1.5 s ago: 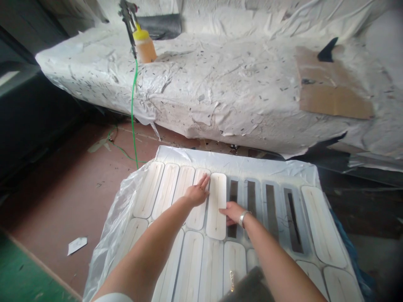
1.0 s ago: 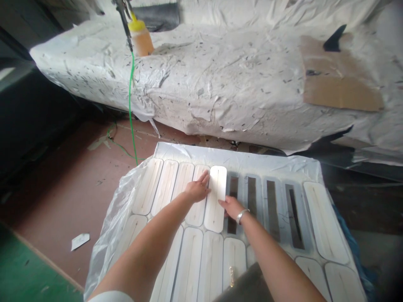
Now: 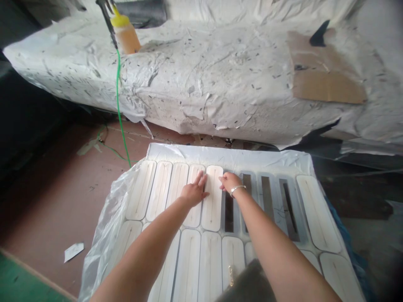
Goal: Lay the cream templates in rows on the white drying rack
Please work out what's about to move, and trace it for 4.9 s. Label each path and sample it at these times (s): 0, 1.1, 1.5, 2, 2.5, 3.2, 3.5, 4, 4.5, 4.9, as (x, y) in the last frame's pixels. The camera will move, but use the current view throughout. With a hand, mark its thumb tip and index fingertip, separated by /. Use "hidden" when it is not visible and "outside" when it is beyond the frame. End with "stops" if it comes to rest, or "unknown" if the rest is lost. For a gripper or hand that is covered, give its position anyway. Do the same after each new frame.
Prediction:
cream template with dark flap: (251, 287) (251, 287) (251, 287) (251, 287) outside outside (275, 258) (248, 204) (239, 201) (237, 200)
left hand: (209, 194)/(205, 175) (209, 201)/(208, 179) (209, 203)/(208, 179) (208, 209)/(207, 180) (207, 210)/(207, 180) (229, 221)/(226, 206) (240, 228)/(238, 223) (225, 197)/(224, 196) (228, 203)/(224, 204) (226, 202)/(223, 203)
right hand: (220, 178)/(221, 182) (218, 178)/(220, 184) (218, 176)/(218, 172) (212, 191)/(209, 180) outside (347, 297)/(316, 274) unknown

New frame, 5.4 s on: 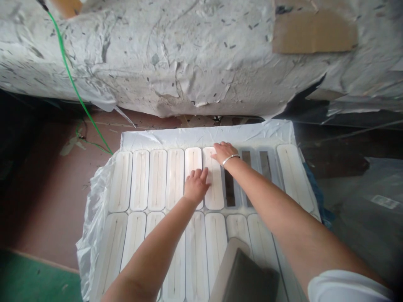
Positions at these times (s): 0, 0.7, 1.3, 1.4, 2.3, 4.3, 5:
cream template with dark flap: (244, 274) (244, 274) (244, 274) (244, 274) (244, 274) (282, 278) (273, 185)
left hand: (209, 185)/(206, 170) (216, 204)/(215, 178) (198, 170)/(197, 156) (198, 172)/(197, 157) (206, 184)/(208, 172) outside/(275, 301) (292, 172)/(277, 176)
right hand: (212, 156)/(215, 150) (213, 157)/(218, 150) (200, 160)/(197, 155) (199, 161)/(196, 156) (227, 201)/(227, 201) (309, 260)/(304, 256) (306, 183)/(282, 182)

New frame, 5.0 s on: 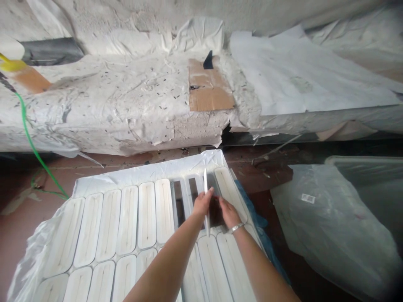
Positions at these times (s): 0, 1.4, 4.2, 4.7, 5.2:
cream template with dark flap: (208, 202) (214, 199) hidden hidden (212, 194)
right hand: (220, 197)/(214, 198) (219, 196)/(221, 198) outside unknown

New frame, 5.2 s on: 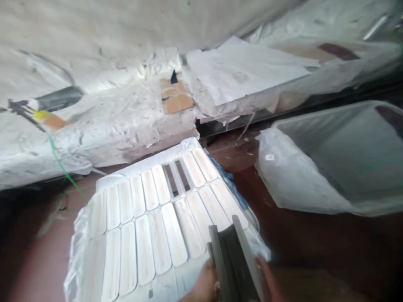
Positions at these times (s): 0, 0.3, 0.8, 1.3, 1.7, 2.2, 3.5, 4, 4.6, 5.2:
cream template with dark flap: (244, 260) (181, 219) (183, 170) (181, 173) stops
cream template with dark flap: (222, 267) (157, 237) (163, 226) (174, 211) (184, 205) (186, 201) (178, 203) (179, 194) (176, 175) (177, 174)
right hand: (252, 294)/(259, 256) (189, 215)/(197, 201) (184, 175)/(190, 164) (183, 173)/(186, 169) (185, 172)/(187, 169) (186, 174)/(185, 170) (184, 173)/(181, 168) (173, 184)/(178, 184) (169, 169)/(173, 172) (171, 166)/(175, 169)

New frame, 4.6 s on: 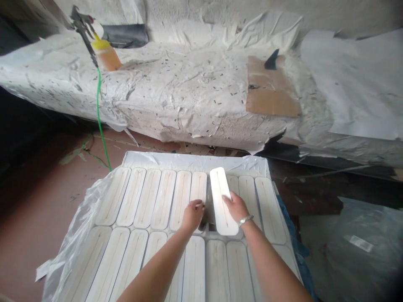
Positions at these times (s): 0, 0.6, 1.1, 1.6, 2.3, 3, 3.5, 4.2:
cream template with dark flap: (222, 202) (223, 201) (218, 202) (215, 204) (214, 203) (215, 205) (199, 204) (199, 204)
left hand: (201, 205)/(202, 202) (213, 215)/(211, 212) (212, 204)/(209, 205) (210, 204)/(208, 209) (211, 202)/(209, 181) (206, 202)/(205, 181) (206, 200)/(200, 178) (197, 202)/(197, 186)
right hand: (223, 196)/(225, 201) (226, 193)/(230, 200) (221, 196)/(226, 203) (219, 197)/(222, 204) (218, 197)/(224, 194) (216, 183)/(213, 178) (209, 190)/(211, 177) (195, 181)/(196, 175)

